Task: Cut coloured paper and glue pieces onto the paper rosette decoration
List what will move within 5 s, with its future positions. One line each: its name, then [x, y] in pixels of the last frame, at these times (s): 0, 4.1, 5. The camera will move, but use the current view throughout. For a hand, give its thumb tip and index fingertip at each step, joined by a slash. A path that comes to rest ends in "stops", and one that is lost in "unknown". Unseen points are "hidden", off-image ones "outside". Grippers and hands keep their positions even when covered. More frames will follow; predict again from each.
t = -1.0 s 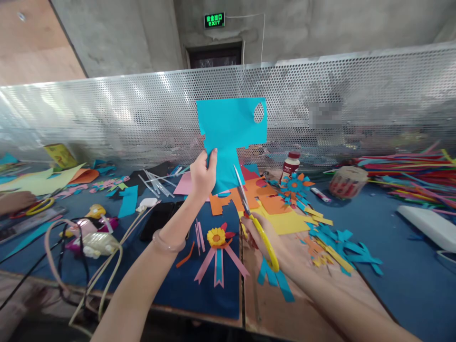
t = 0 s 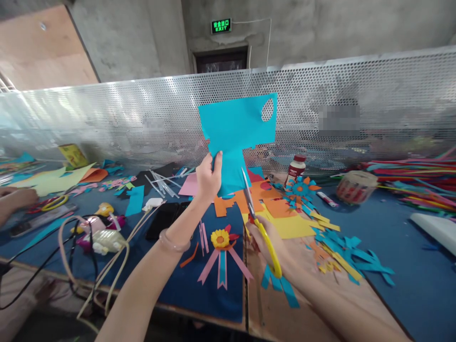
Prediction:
large blue paper sheet with cut-outs: [234, 135] [237, 136] [247, 142]
left hand: [221, 154]/[218, 168] [224, 156]/[217, 172] [231, 161]/[224, 175]

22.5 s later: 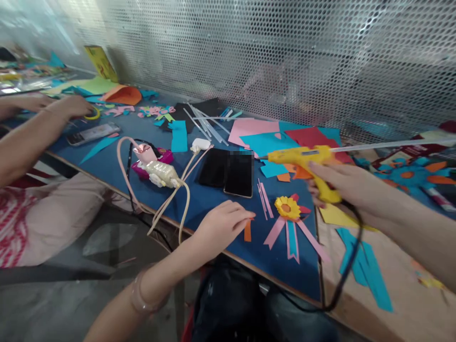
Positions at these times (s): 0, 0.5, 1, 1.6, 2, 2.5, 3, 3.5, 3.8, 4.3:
yellow hot glue gun: [311, 163] [227, 124] [183, 137] stops
orange paper strip: [248, 230] [232, 218] [220, 228] [249, 234] [256, 228] [254, 216] [262, 221] [256, 217] stops
left hand: [248, 218]/[255, 217] [225, 208]/[228, 208] [214, 220]/[215, 220] [246, 220]/[246, 221] [255, 221]/[251, 218] [254, 214]/[253, 217] [253, 216]/[254, 215] [256, 212]/[253, 214] stops
right hand: [304, 165]/[305, 178] [223, 123]/[225, 135] [188, 124]/[194, 131] [250, 221]/[249, 221] [257, 220]/[262, 225] [269, 202]/[273, 218] [263, 218]/[279, 221] [261, 215]/[262, 219] [261, 213]/[261, 218] [261, 213]/[258, 217]

